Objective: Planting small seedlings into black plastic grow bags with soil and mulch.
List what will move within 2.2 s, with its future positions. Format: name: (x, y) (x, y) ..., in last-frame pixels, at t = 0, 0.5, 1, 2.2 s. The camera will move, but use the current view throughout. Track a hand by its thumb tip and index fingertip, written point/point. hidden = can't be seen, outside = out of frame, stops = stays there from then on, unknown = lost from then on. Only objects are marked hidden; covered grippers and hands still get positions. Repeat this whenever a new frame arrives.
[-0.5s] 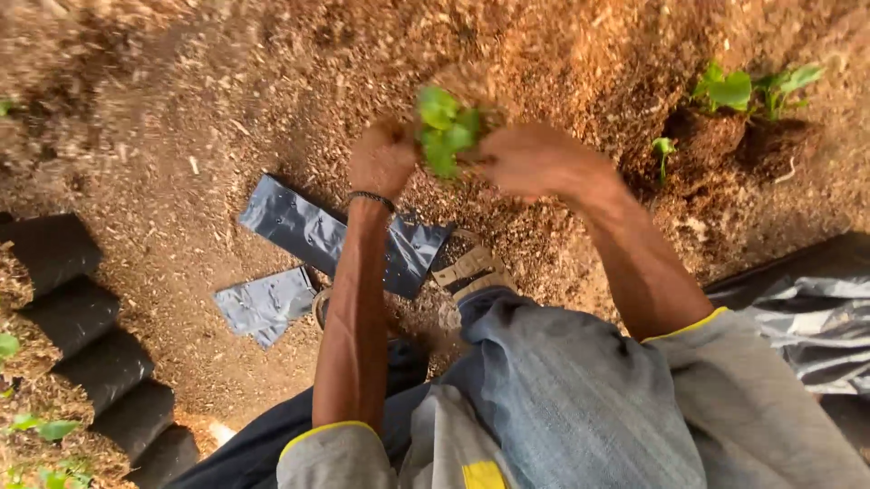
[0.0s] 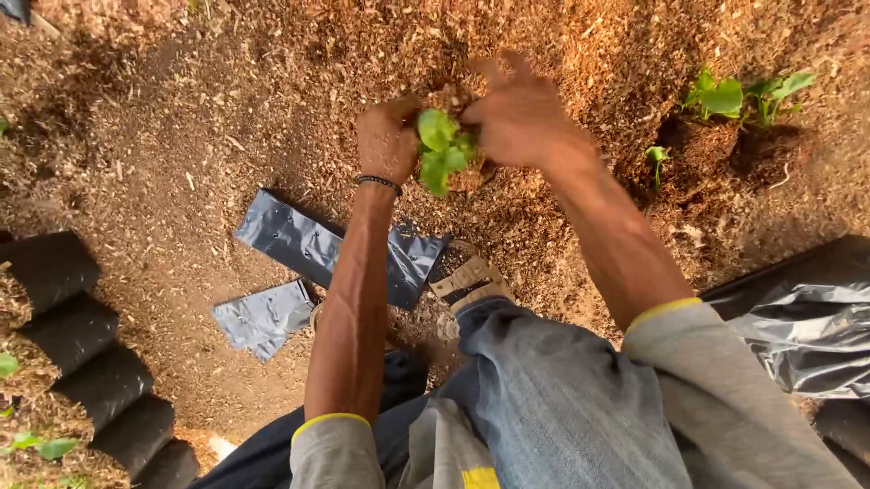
handful of sawdust mulch: hidden (452, 74) (435, 113) (437, 129)
left hand: (423, 117)/(418, 96) (425, 117)/(424, 85) (394, 129)/(391, 121) (404, 117)/(381, 101)
right hand: (495, 130)/(469, 131) (483, 102)/(461, 75) (491, 122)/(462, 81) (491, 95)/(467, 53)

